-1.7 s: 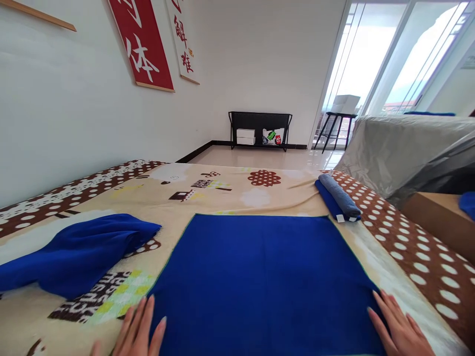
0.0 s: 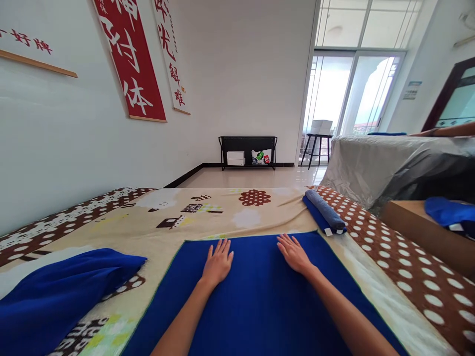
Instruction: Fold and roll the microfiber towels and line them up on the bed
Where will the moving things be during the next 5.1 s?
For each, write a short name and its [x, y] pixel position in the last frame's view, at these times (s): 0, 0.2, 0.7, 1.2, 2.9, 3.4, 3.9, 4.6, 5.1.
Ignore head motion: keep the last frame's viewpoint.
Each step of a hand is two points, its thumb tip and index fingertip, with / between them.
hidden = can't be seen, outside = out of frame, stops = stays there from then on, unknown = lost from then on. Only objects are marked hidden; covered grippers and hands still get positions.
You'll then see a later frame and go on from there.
blue microfiber towel with green trim: [254, 292] [254, 292] [254, 292] [254, 292] [264, 305] [260, 303] [269, 312] [268, 220] [258, 217]
left hand: [232, 253]/[231, 241] [242, 249]/[242, 239] [192, 251]/[189, 242] [251, 276]/[257, 257] [260, 237]/[256, 232] [260, 234]/[256, 230] [238, 201]/[236, 200] [159, 161]/[159, 150] [122, 166]/[119, 159]
right hand: [279, 245]/[276, 238] [265, 243]/[261, 239] [312, 238]/[310, 234] [272, 279]/[264, 266] unknown

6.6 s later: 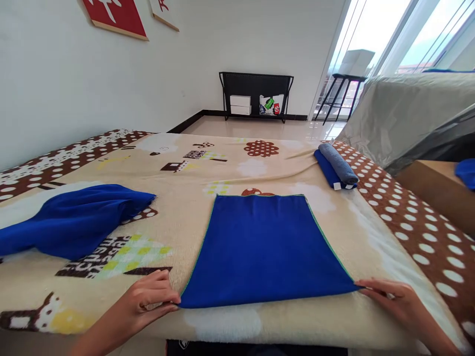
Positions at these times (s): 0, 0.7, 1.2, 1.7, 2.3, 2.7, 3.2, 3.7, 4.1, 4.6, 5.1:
left hand: [176, 304]/[181, 310] [197, 272]/[200, 281] [248, 280]/[245, 250] [259, 225]/[264, 208] [235, 204]/[235, 192] [253, 209]/[250, 197] [234, 216]/[234, 201] [226, 271]/[228, 244] [250, 279]/[261, 249] [221, 292]/[218, 263] [226, 257]/[223, 235]
right hand: [363, 292]/[355, 284] [330, 272]/[320, 265] [296, 273]/[295, 248] [263, 224]/[258, 210] [294, 201]/[294, 193] [269, 206]/[264, 197] [291, 215]/[289, 203] [319, 263]/[313, 242] [288, 270]/[279, 245] [324, 277]/[320, 256] [308, 250]/[314, 231]

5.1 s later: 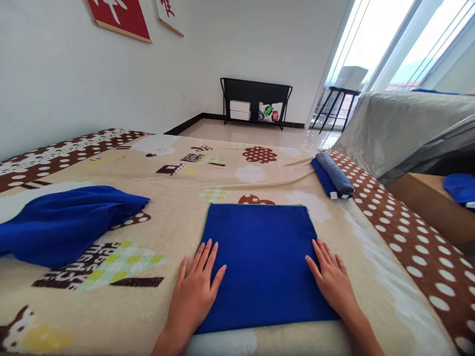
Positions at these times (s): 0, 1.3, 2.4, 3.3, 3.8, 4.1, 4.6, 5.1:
left hand: [222, 267]/[220, 243] [169, 331]/[181, 324] [183, 307]/[180, 308] [203, 307]/[194, 308] [204, 304]/[196, 305] [205, 303]/[197, 306] [217, 321]/[231, 302] [209, 322]/[219, 290]
right hand: [306, 261]/[312, 241] [354, 316]/[346, 309] [345, 297]/[344, 292] [350, 313]/[345, 297] [350, 323]/[346, 297] [340, 319]/[336, 298] outside/[232, 308] [314, 329]/[297, 299]

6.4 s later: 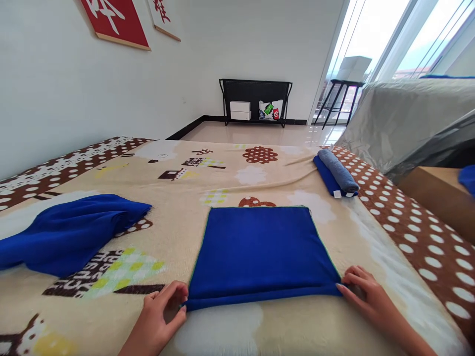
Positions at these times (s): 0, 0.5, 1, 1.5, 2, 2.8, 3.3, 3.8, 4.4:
left hand: [184, 302]/[187, 296] [249, 297]/[263, 287] [247, 304]/[260, 285] [227, 305]/[236, 280] [193, 296]/[201, 272] [204, 290]/[217, 284] [201, 306]/[215, 299] [218, 306]/[227, 282] [212, 293]/[215, 269]
right hand: [340, 286]/[344, 291] [293, 295]/[279, 286] [294, 302]/[283, 285] [302, 294]/[298, 272] [335, 286]/[333, 265] [326, 278]/[316, 274] [331, 292]/[322, 290] [309, 306]/[300, 281] [322, 289]/[321, 264]

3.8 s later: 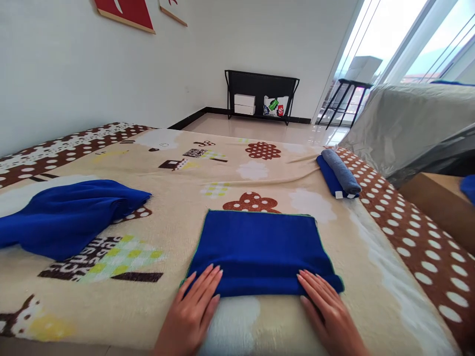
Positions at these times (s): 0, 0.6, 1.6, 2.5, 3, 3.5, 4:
blue microfiber towel with green trim: [262, 253] [262, 253] [261, 253] [261, 241] stops
left hand: [215, 297]/[226, 274] [210, 284]/[214, 261] [190, 299]/[209, 282] [239, 275]/[245, 256] [257, 267]/[262, 250] [245, 265]/[247, 244] [193, 258]/[195, 238]
right hand: [306, 302]/[299, 278] [320, 286]/[320, 262] [330, 296]/[320, 277] [286, 279]/[282, 254] [267, 269]/[261, 252] [292, 259]/[289, 244] [330, 261]/[328, 246]

